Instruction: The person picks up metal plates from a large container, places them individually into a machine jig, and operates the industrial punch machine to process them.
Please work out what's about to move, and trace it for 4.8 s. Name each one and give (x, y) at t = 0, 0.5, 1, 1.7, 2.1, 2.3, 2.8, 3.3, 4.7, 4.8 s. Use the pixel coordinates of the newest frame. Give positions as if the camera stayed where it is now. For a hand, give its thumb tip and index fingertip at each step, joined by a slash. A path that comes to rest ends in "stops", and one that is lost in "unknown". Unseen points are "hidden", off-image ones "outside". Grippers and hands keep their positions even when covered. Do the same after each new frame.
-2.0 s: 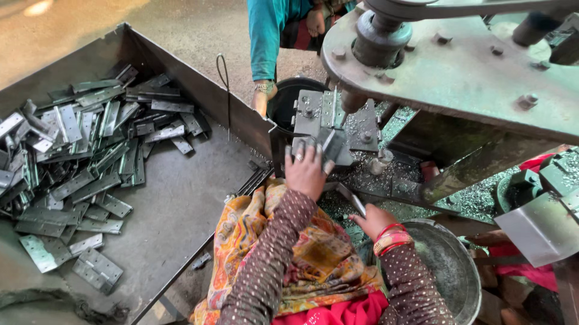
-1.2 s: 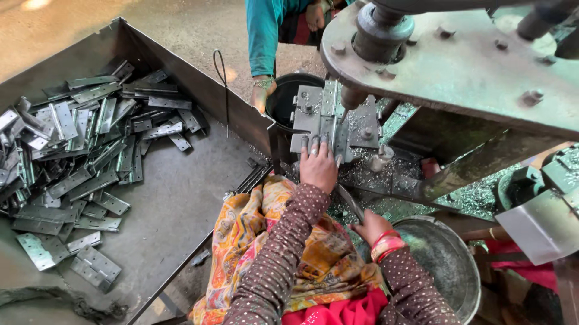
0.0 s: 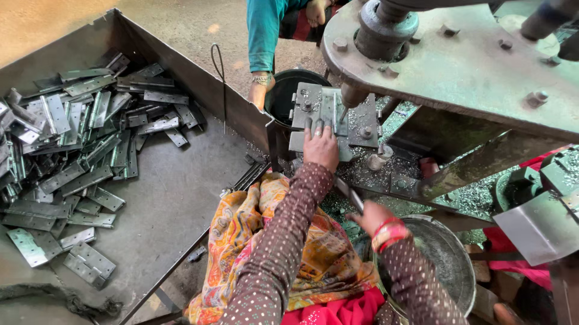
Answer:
steel hinge plate: (334, 111) (333, 112) (340, 160) (323, 137) (335, 134) (335, 134) (336, 124) (336, 112) hidden hidden
metal machine lever handle: (354, 199) (354, 211) (361, 194) (361, 194) (361, 194) (353, 209) (355, 206) (358, 197) hidden hidden
left hand: (332, 140)/(330, 135) (330, 134)/(328, 130) (340, 174)/(340, 165) (326, 147)/(301, 134) (335, 153)/(329, 140) (333, 152)/(328, 141) (338, 140)/(331, 134) (335, 140)/(332, 132) (294, 194)/(284, 181) (287, 191)/(278, 179)
right hand: (349, 215)/(368, 214) (349, 221)/(366, 221) (372, 178)/(395, 168) (363, 185)/(382, 173) (357, 196)/(376, 182) (349, 223)/(366, 212) (353, 218)/(369, 211) (351, 214)/(367, 208) (258, 156)/(251, 130) (243, 128)/(233, 101)

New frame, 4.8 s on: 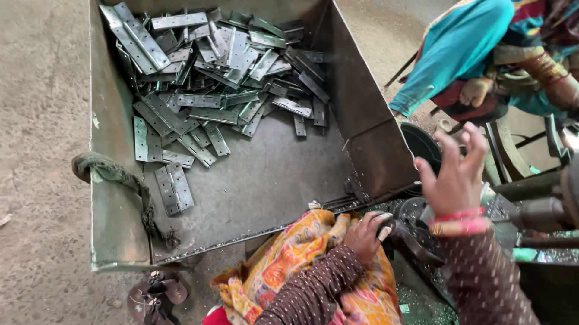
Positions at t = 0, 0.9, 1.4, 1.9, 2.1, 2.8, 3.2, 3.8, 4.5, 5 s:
two-pronged wire rake: hidden (478, 93) (312, 201) (298, 150) (306, 77) (296, 118) (273, 161) (305, 80) (268, 151) (281, 49)
left hand: (389, 232)/(387, 216) (369, 204)/(370, 195) (313, 217)/(306, 199) (292, 178)/(288, 160) (299, 106)/(299, 84) (280, 134)/(286, 121) (253, 192)/(264, 170) (297, 98)/(295, 96) (247, 181)/(257, 161) (275, 82)/(273, 54)
right hand: (417, 161)/(441, 136) (507, 154)/(502, 142) (312, 239)/(314, 230) (394, 149)/(405, 143) (392, 154)/(403, 151) (392, 148)/(402, 147) stops

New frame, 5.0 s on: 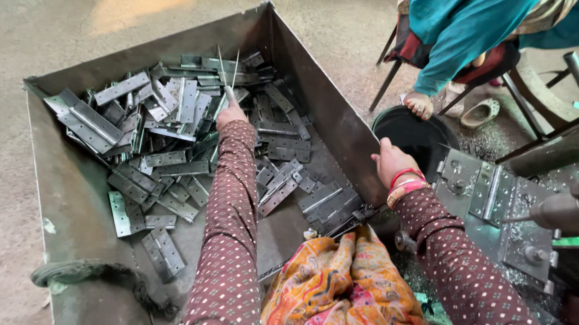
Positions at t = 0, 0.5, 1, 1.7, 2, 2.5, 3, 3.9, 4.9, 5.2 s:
two-pronged wire rake: (229, 83) (247, 184) (203, 118) (202, 229) (243, 143) (245, 166) (237, 221) (270, 219) (145, 224) (125, 208)
left hand: (234, 117)/(222, 91) (239, 219)/(241, 195) (204, 166)/(192, 131) (198, 282)/(193, 249) (239, 184)/(236, 166) (240, 192)/(240, 179) (227, 261)/(228, 230) (257, 249)/(259, 223) (160, 264)/(145, 246) (146, 235)/(128, 223)
right hand: (374, 155)/(386, 151) (371, 155)/(383, 150) (372, 155)/(385, 150) (373, 154)/(385, 148) (375, 156)/(387, 151) (374, 155)/(386, 150) (373, 154)/(385, 148) (374, 154)/(387, 149) (375, 143)/(391, 135) (376, 141)/(392, 133)

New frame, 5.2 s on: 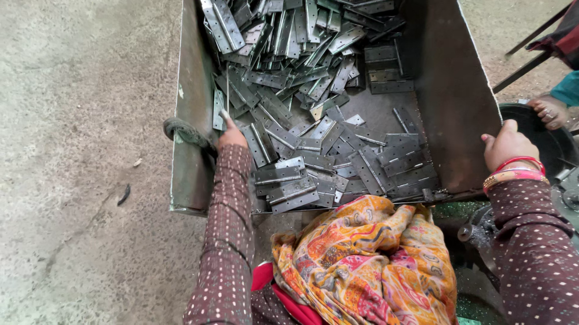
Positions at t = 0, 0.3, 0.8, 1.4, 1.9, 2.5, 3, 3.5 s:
two-pronged wire rake: (227, 107) (239, 161) (258, 125) (257, 159) (343, 162) (504, 117) (279, 164) hidden
left hand: (234, 136)/(224, 120) (241, 192)/(237, 172) (248, 159)/(249, 141) (247, 194)/(250, 170) (324, 221)/(324, 188) (489, 110)/(481, 88) (285, 188)/(276, 162) (292, 198)/(293, 189)
right hand: (484, 136)/(507, 134) (485, 137)/(508, 135) (483, 137)/(506, 135) (483, 137)/(505, 136) (472, 139)/(492, 124) (379, 309)/(385, 291) (390, 292)/(390, 278) (401, 297)/(402, 282)

